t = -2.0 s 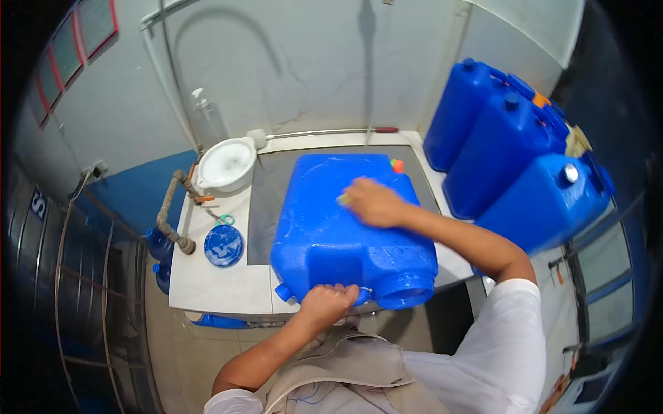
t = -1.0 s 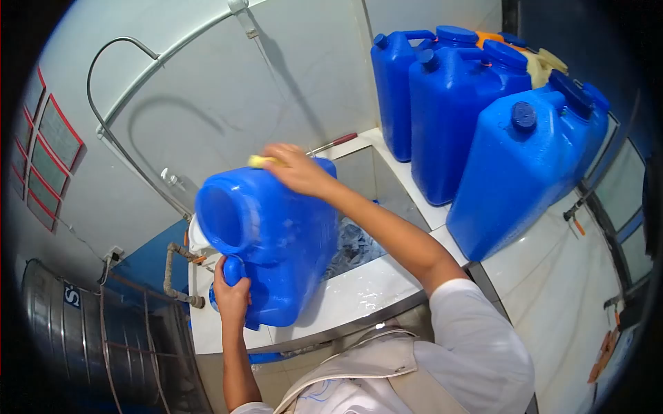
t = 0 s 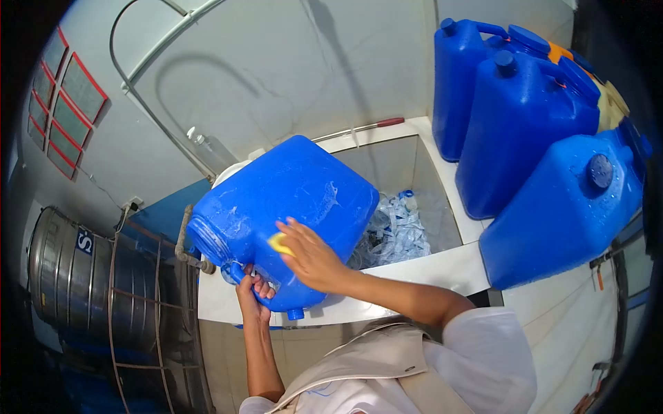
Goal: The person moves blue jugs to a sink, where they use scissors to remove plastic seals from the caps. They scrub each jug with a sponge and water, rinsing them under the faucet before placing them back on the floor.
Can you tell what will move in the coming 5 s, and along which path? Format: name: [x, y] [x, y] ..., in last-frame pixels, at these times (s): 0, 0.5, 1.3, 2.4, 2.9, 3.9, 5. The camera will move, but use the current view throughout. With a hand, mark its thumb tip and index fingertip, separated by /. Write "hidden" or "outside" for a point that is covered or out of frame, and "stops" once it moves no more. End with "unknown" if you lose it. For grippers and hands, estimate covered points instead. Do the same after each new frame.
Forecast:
blue plastic jug with open mouth: [285, 220] [287, 227] [327, 207] [344, 201] [353, 198] [368, 186] [345, 211]
yellow sponge: [281, 243] [292, 165] [407, 117] stops
left hand: [253, 273]/[253, 260] [252, 286]/[250, 278] [292, 227]/[290, 212] [332, 194]/[327, 195] [350, 186]/[339, 178] [358, 144]/[360, 132] [318, 210]/[319, 198]
right hand: [290, 244]/[287, 221] [301, 163]/[296, 148] [397, 121]/[403, 113] [340, 124]/[337, 131] [345, 130]/[345, 137] stops

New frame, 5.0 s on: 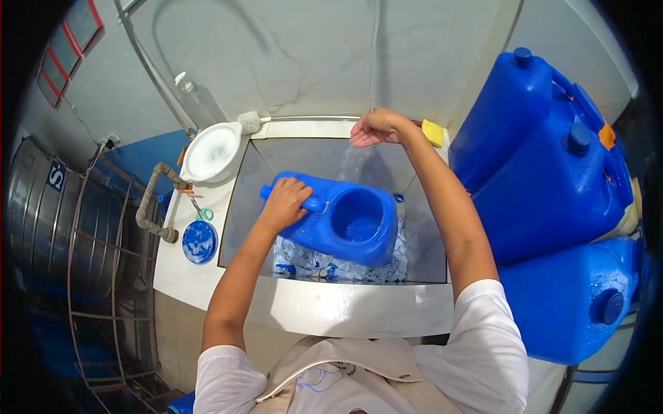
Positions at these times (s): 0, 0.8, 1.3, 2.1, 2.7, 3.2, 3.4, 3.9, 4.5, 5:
blue plastic jug with open mouth: [334, 217] [356, 202] [352, 203] [292, 150] [281, 154] [281, 171] [240, 153] [237, 145] [293, 169] [356, 149]
left hand: [303, 208]/[308, 195] [334, 168]/[329, 157] [359, 165]/[345, 160] [238, 191]/[252, 196] [193, 212]/[213, 208] [183, 219]/[202, 214] [146, 213]/[169, 207] [144, 212]/[165, 203] [141, 149]/[157, 108] [286, 72]/[295, 13]
right hand: [358, 121]/[354, 128] [359, 118]/[356, 125] [361, 120]/[364, 125] [328, 71]/[339, 44] [335, 59]/[361, 60] [330, 74]/[352, 72] [313, 61]/[341, 63] [317, 57]/[339, 54] [349, 186]/[348, 179] [352, 192]/[351, 183]

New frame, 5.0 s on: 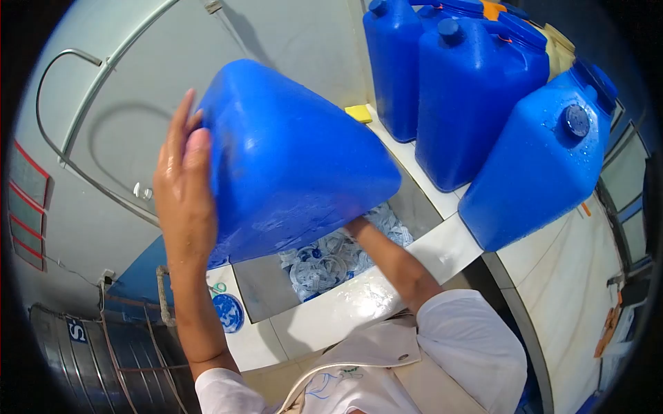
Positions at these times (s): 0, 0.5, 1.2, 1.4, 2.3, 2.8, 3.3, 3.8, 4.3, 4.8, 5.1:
blue plastic jug with open mouth: [290, 160] [314, 220] [312, 210] [315, 211] [308, 218] [261, 231] [231, 236] [302, 219] [307, 223] [247, 202] [230, 206]
left hand: [197, 131]/[187, 98] [275, 203]/[260, 192] [301, 194]/[289, 195] [301, 186]/[291, 189] [289, 220]/[281, 215] [224, 247]/[218, 242] [177, 245]/[167, 251] [285, 213]/[270, 211] [260, 248]/[267, 248] [233, 274]/[253, 264] [136, 289]/[149, 275]
right hand: [318, 198]/[314, 193] [309, 180]/[305, 159] [294, 144]/[296, 149] [290, 142]/[289, 147] [288, 131]/[288, 137] [303, 160]/[307, 165] [296, 166]/[297, 174] [279, 130]/[277, 136] [293, 198]/[285, 175] [212, 108]/[220, 90] [327, 119]/[313, 115]

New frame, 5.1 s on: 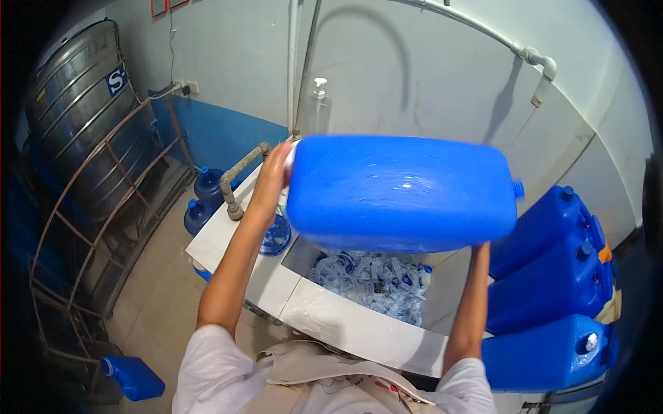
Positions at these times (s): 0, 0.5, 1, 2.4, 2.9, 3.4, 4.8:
blue plastic jug with open mouth: [402, 193] [449, 216] [451, 227] [464, 231] [469, 227] [394, 255] [421, 296]
large round blue lid: [276, 235] [276, 235] [276, 235] [276, 235] [276, 235] [272, 228] [446, 230]
left hand: [289, 144]/[301, 149] [282, 162]/[283, 164] [269, 150]/[269, 155] [303, 173]/[293, 169] [327, 208]/[317, 185] [286, 239]/[276, 201] [457, 213]/[455, 216]
right hand: [483, 215]/[477, 202] [420, 254]/[422, 243] [417, 259]/[421, 248] [421, 262]/[422, 251] [441, 274]/[446, 261] [470, 268]/[480, 261] [461, 196]/[455, 198]

